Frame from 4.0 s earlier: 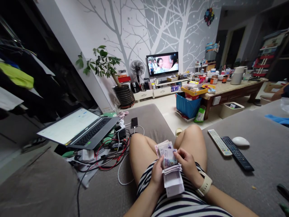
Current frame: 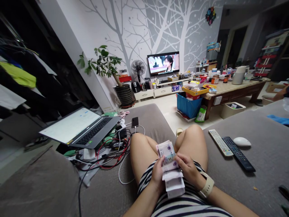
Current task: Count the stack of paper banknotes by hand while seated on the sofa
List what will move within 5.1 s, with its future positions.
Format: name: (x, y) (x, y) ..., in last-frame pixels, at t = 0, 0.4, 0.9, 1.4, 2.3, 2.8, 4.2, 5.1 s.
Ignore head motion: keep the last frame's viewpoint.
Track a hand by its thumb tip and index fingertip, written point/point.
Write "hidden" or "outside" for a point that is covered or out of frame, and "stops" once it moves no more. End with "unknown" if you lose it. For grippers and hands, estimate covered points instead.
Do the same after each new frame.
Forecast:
right hand: (176, 157)/(176, 167) (174, 152)/(178, 158) (175, 153)/(178, 159) (175, 155)/(174, 158) (176, 155)/(176, 162) (176, 154)/(176, 163) (177, 154)/(176, 160) (177, 153)/(177, 159)

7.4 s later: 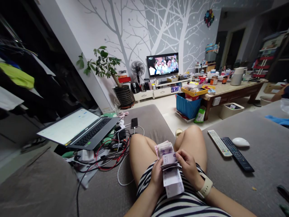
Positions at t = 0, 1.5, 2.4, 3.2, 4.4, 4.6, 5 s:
right hand: (176, 155)/(176, 160) (176, 154)/(176, 160) (176, 155)/(176, 161) (177, 155)/(176, 166) (174, 156)/(174, 162) stops

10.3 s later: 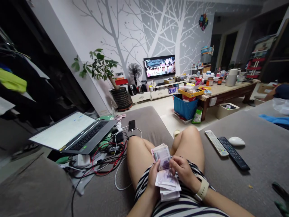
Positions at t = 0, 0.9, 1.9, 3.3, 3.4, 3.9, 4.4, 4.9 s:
right hand: (170, 160)/(172, 170) (171, 157)/(174, 163) (173, 157)/(173, 164) (172, 156)/(174, 161) (171, 157)/(174, 159) (172, 156)/(173, 163) stops

